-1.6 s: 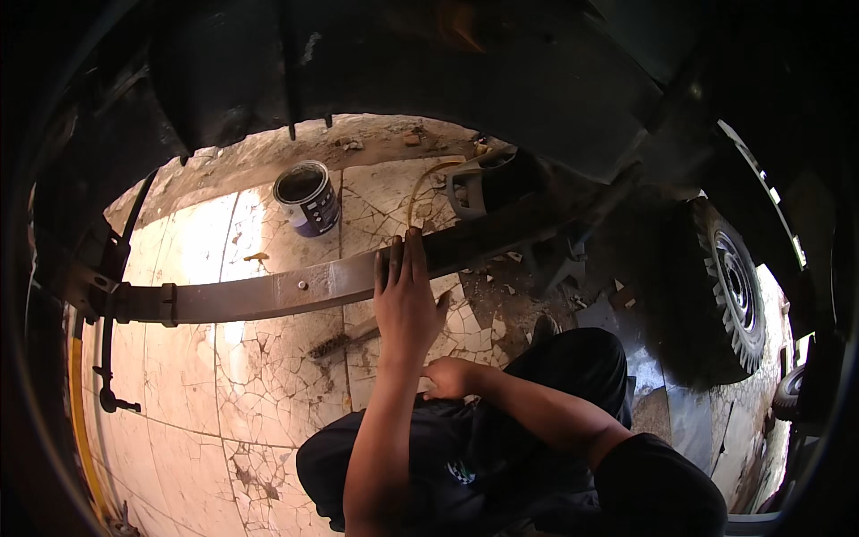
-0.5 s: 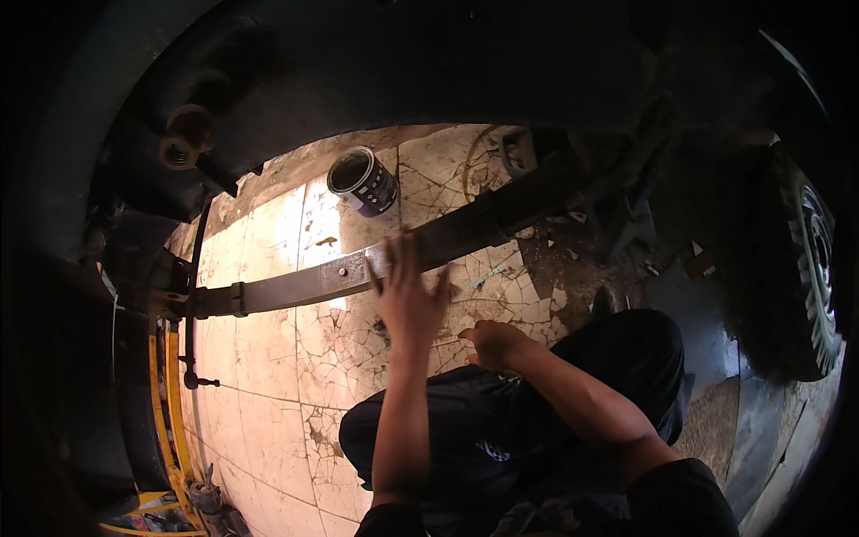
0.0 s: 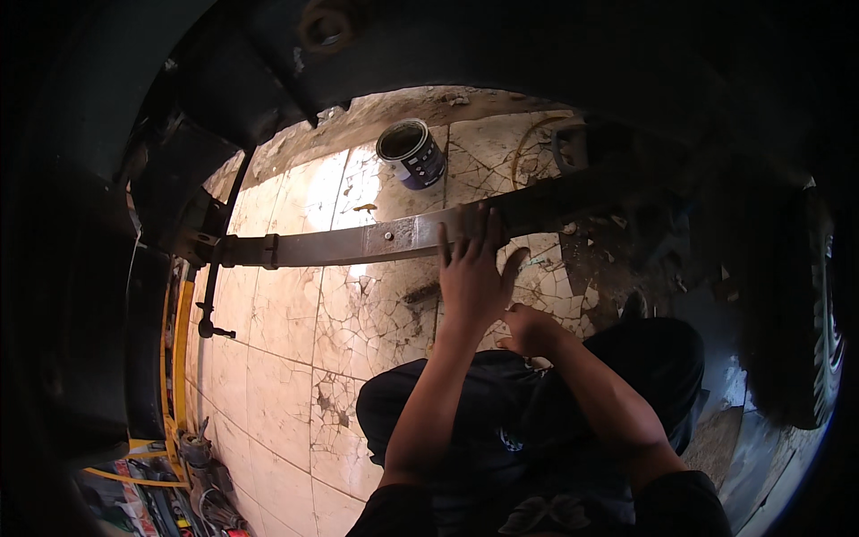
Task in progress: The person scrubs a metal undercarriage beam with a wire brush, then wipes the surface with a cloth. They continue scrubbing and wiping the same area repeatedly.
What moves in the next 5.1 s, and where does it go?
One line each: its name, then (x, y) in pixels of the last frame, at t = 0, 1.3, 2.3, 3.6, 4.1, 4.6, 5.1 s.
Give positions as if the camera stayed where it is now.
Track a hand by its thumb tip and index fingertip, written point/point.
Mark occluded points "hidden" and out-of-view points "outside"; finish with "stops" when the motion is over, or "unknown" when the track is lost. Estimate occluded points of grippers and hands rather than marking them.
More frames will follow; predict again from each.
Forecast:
small dark piece of sandpaper: (475, 223) (457, 230) (423, 240) (419, 241) (399, 242) (415, 243) (414, 237)
left hand: (523, 253)/(487, 210) (480, 227)/(463, 204) (445, 233)/(439, 220) (435, 238)/(434, 230) (418, 240)/(414, 231) (429, 238)/(421, 230) (427, 235)/(425, 229)

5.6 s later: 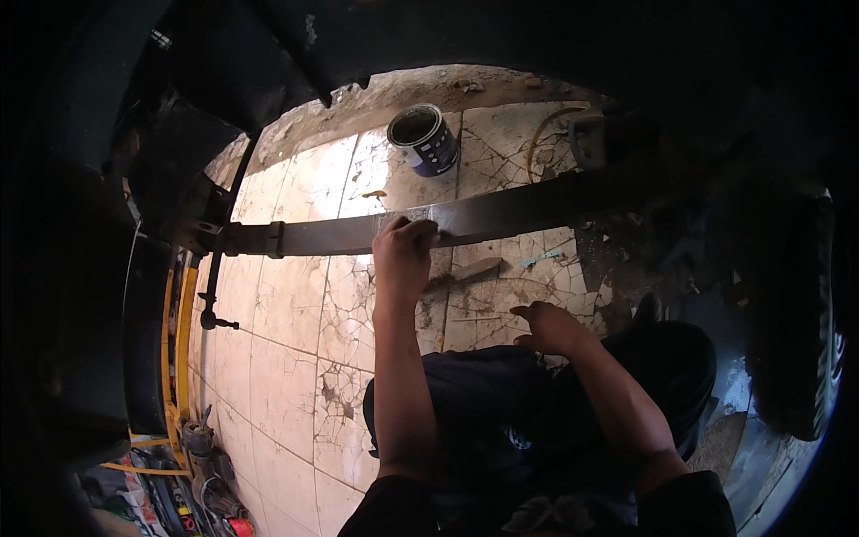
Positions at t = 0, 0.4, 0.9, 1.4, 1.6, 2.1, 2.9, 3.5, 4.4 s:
small dark piece of sandpaper: (421, 234) (436, 221) (440, 214) (462, 214) (426, 232) (440, 228) (433, 223) (438, 217) (508, 196)
left hand: (435, 234)/(437, 228) (445, 218)/(446, 211) (452, 214)/(453, 206) (474, 209)/(473, 201) (436, 229)/(437, 220) (451, 223)/(451, 216) (448, 221)/(447, 214) (453, 216)/(456, 209) (520, 198)/(524, 192)
right hand: (518, 345)/(516, 310) (517, 342)/(517, 307) (513, 341)/(513, 310) (496, 322)/(494, 291) (515, 322)/(514, 293) (506, 306)/(505, 280) (508, 306)/(511, 269) (498, 306)/(506, 258) (496, 312)/(498, 266)

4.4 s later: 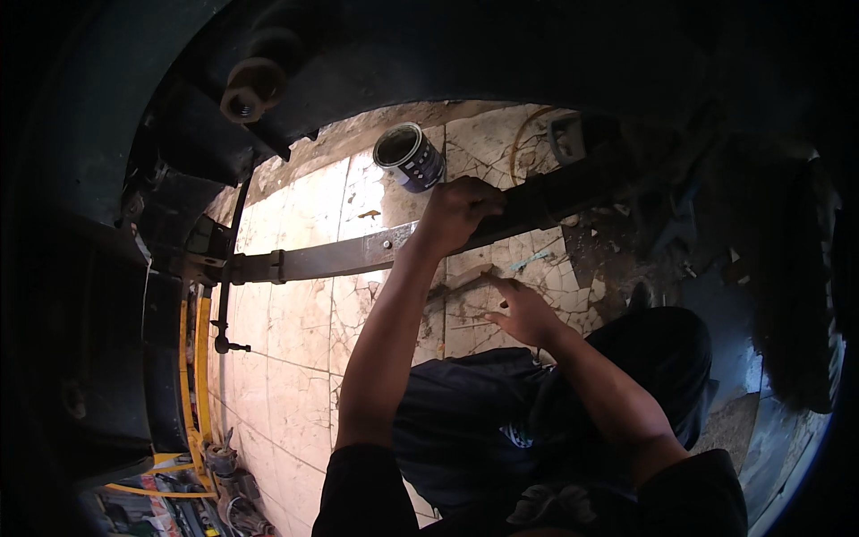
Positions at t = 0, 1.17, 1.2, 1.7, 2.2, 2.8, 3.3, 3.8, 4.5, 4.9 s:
small dark piece of sandpaper: (483, 205) (470, 217) (485, 207) (415, 234) (435, 226) (471, 218) (471, 221) (409, 242) (424, 232) (497, 198)
left hand: (495, 205)/(498, 199) (475, 216)/(478, 210) (493, 210)/(497, 205) (426, 235)/(429, 229) (447, 229)/(449, 223) (486, 222)/(489, 214) (485, 226)/(488, 218) (422, 243)/(423, 237) (437, 232)/(439, 225) (510, 204)/(513, 195)
right hand: (489, 316)/(486, 272) (473, 320)/(476, 290) (475, 320)/(478, 292) (473, 315)/(472, 299) (480, 310)/(482, 289) (480, 306)/(479, 291) (475, 317)/(476, 301) (479, 318)/(478, 293) (480, 313)/(482, 294) (490, 307)/(490, 288)

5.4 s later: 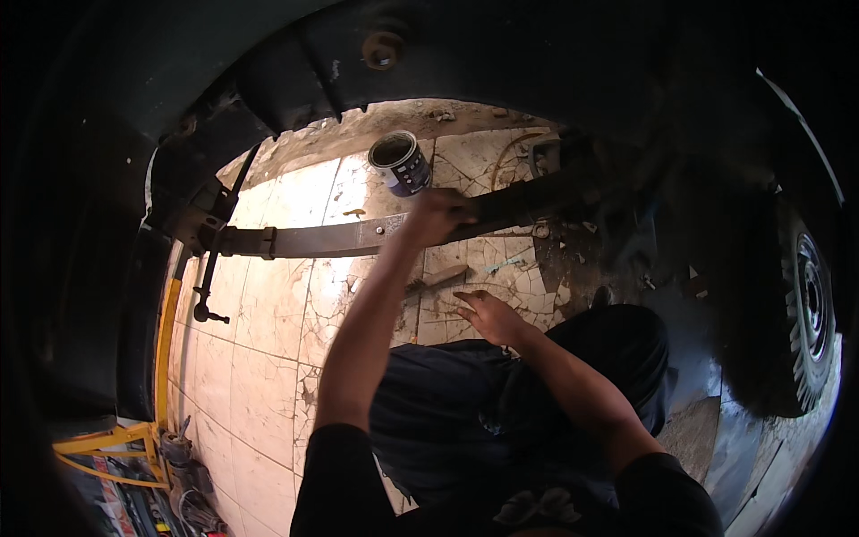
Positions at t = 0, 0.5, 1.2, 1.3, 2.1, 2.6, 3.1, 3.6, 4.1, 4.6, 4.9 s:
small dark piece of sandpaper: (458, 212) (406, 286) (471, 269) (472, 268) (478, 263) (481, 271) (487, 269) (485, 268) (491, 265) (493, 260) (497, 262)
left hand: (471, 219)/(474, 210) (429, 280)/(423, 271) (475, 275)/(473, 260) (470, 274)/(469, 259) (467, 263)/(463, 255) (474, 268)/(477, 259) (483, 274)/(484, 260) (483, 271)/(481, 258) (485, 274)/(488, 258) (487, 269)/(488, 250) (491, 271)/(491, 253)
right hand: (458, 310)/(458, 293) (473, 292)/(473, 272) (489, 269)/(487, 264) (489, 270)/(487, 265) (490, 266)/(494, 258) (490, 273)/(485, 266) (492, 270)/(489, 263) (489, 271)/(489, 266) (496, 267)/(495, 259) (503, 261)/(499, 251) (504, 267)/(502, 255)

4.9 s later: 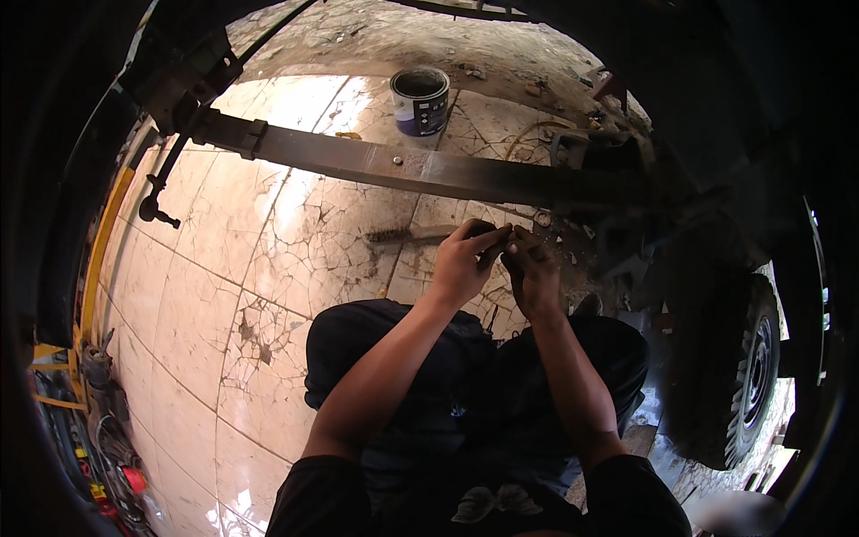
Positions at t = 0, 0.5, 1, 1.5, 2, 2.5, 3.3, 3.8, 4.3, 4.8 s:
small dark piece of sandpaper: (509, 238) (527, 188) (507, 173) (499, 175) (501, 172) (460, 172) (523, 178) (497, 169) (469, 161) (475, 164)
left hand: (502, 245)/(510, 226) (454, 190)/(451, 180) (436, 180)/(437, 172) (413, 172)/(411, 173) (425, 181)/(410, 194) (423, 181)/(414, 188) (424, 180)/(419, 184) (422, 176)/(422, 181) (420, 176)/(421, 184) (404, 171)/(413, 185)
right hand: (513, 244)/(512, 231) (519, 189)/(516, 176) (508, 181)/(499, 174) (496, 184)/(487, 175) (496, 181)/(492, 172) (456, 180)/(452, 170) (511, 186)/(510, 177) (487, 178)/(488, 168) (461, 170)/(463, 159) (465, 174)/(465, 161)

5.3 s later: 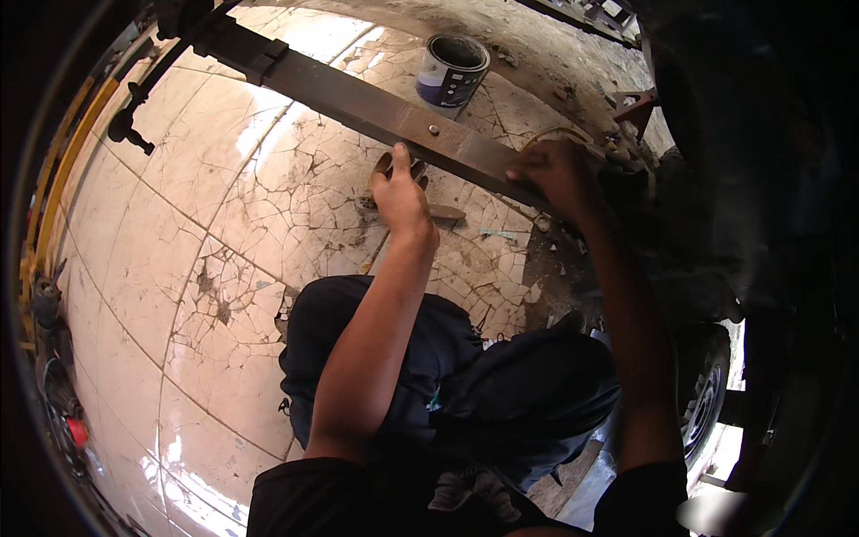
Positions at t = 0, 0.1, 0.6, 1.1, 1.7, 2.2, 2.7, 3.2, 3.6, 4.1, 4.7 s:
small dark piece of sandpaper: (522, 168) (486, 150) (533, 173) (515, 170) (505, 158) (470, 140) (578, 182) (543, 166) (501, 150) (540, 162) (508, 147)
left hand: (394, 146)/(396, 154) (400, 151)/(405, 156) (404, 151)/(417, 157) (392, 152)/(403, 155) (392, 145)/(404, 149) (432, 150)/(432, 164) (460, 159)/(446, 167) (457, 161)/(449, 175) (470, 160)/(471, 186) (459, 164)/(461, 191) (470, 164)/(467, 182)
right hand: (510, 176)/(514, 164) (478, 157)/(481, 144) (521, 182)/(526, 171) (497, 177)/(503, 166) (484, 169)/(491, 156) (451, 149)/(460, 138) (567, 191)/(570, 179) (526, 174)/(534, 162) (487, 158)/(498, 151) (523, 172)/(529, 163) (495, 152)/(503, 144)

